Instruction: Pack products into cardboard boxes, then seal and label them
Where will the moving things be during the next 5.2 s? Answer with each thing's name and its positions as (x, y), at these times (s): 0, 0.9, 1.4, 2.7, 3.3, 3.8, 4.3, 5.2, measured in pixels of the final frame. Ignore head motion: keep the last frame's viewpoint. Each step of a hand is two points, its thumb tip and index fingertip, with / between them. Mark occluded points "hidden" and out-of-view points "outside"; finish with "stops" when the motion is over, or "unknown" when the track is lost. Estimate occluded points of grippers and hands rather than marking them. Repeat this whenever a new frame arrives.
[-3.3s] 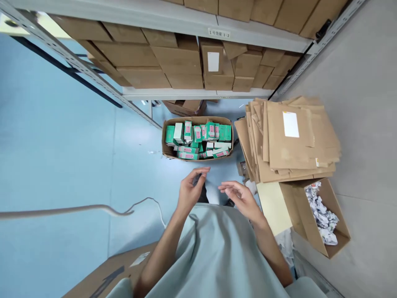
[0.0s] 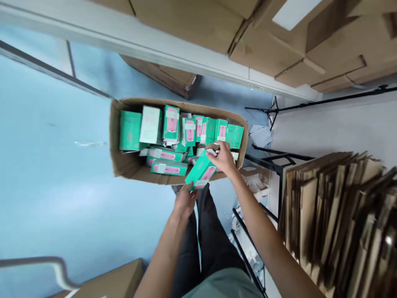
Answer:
green and pink product box: (202, 171) outside outside outside outside outside outside outside
right hand: (208, 153)/(213, 141) outside outside outside outside outside outside outside

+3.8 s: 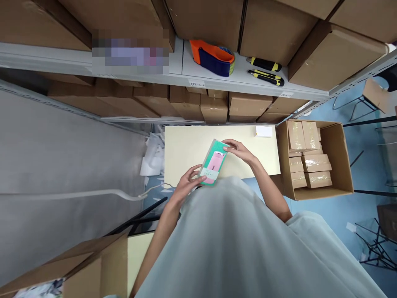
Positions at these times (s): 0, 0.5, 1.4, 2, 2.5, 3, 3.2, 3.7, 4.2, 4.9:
green and pink product box: (213, 162) (205, 161) (203, 164) (206, 163) (209, 157) (208, 163) (209, 165) (213, 168) (212, 162) (207, 157)
left hand: (206, 176)/(202, 166) (192, 171)/(200, 175) (200, 180)/(200, 173) (203, 177)/(206, 171) (211, 175)/(201, 160) (200, 180)/(202, 167) (201, 181)/(205, 170) (208, 185)/(204, 168) (205, 177)/(197, 162) unknown
right hand: (222, 149)/(221, 144) (216, 146)/(219, 146) (208, 150)/(213, 148) (213, 147)/(217, 145) (215, 144)/(219, 143) (216, 146)/(216, 143) (217, 148)/(217, 145) (216, 153)/(221, 150) (220, 149)/(222, 144) (213, 144)/(219, 141)

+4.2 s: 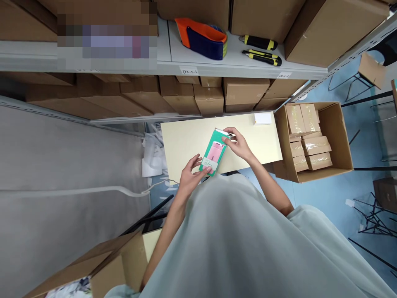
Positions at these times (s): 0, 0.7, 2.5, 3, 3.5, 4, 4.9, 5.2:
green and pink product box: (215, 152) (208, 147) (203, 164) (200, 158) (207, 158) (173, 154) (167, 155) (168, 159)
right hand: (222, 138)/(223, 133) (215, 134)/(219, 130) (214, 176)/(209, 176) (210, 167)/(211, 161) (217, 139)/(220, 142) unknown

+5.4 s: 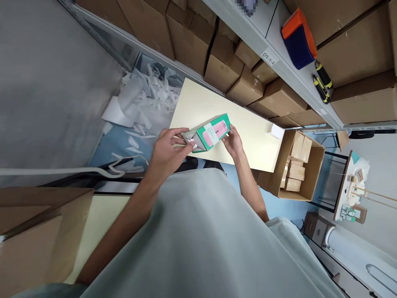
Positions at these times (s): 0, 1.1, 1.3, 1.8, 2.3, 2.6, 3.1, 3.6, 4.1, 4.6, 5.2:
green and pink product box: (210, 134) (209, 138) (208, 138) (204, 131) (203, 123) (199, 109) (192, 102) stops
left hand: (194, 142)/(188, 133) (202, 149)/(189, 137) (200, 148)/(188, 134) (193, 137)/(181, 118) (194, 136)/(182, 122) (196, 123)/(186, 117) (184, 120)/(175, 116) (158, 180)/(153, 182) outside outside outside
right hand: (229, 124)/(229, 128) (228, 127)/(226, 132) (227, 127)/(224, 131) (225, 129)/(225, 132) (220, 109)/(221, 110) (205, 93)/(207, 91) (201, 94)/(205, 89) (201, 148)/(197, 135) (158, 236)/(142, 215) outside outside

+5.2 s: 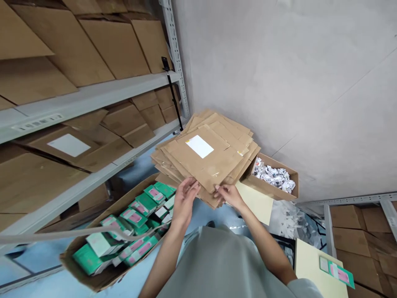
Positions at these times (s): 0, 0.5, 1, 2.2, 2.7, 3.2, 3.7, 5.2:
small brown cardboard shipping box: (202, 155) (210, 160) (235, 171) outside outside outside outside outside
left hand: (197, 185)/(191, 180) (200, 185)/(198, 183) (249, 192)/(241, 185) outside outside outside outside/(338, 274) outside
right hand: (214, 186)/(217, 194) (223, 190)/(227, 199) (278, 217)/(272, 224) outside outside outside outside outside

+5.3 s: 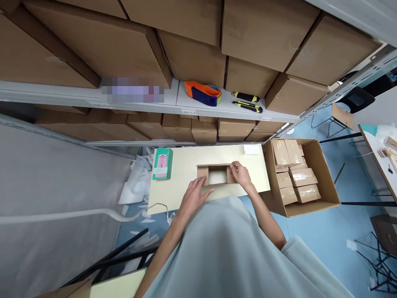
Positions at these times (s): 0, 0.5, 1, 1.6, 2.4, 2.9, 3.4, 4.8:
small brown cardboard shipping box: (217, 175) (217, 175) (217, 173) (208, 175) (208, 175) (208, 175) stops
orange and blue tape dispenser: (203, 94) (203, 94) (203, 94) (203, 94) (203, 94) (203, 94) (203, 94) (213, 169)
left hand: (210, 187)/(206, 176) (202, 175)/(201, 174) (202, 171)/(199, 166) (191, 174)/(188, 173) (193, 172)/(191, 171) (191, 165)/(190, 158) (193, 103)/(198, 102) (207, 183)/(210, 181)
right hand: (231, 166)/(230, 164) (235, 172)/(235, 171) (231, 171)/(235, 166) (221, 173)/(221, 171) (224, 170)/(224, 171) (224, 164)/(224, 160) (209, 110)/(208, 103) (208, 176)/(207, 174)

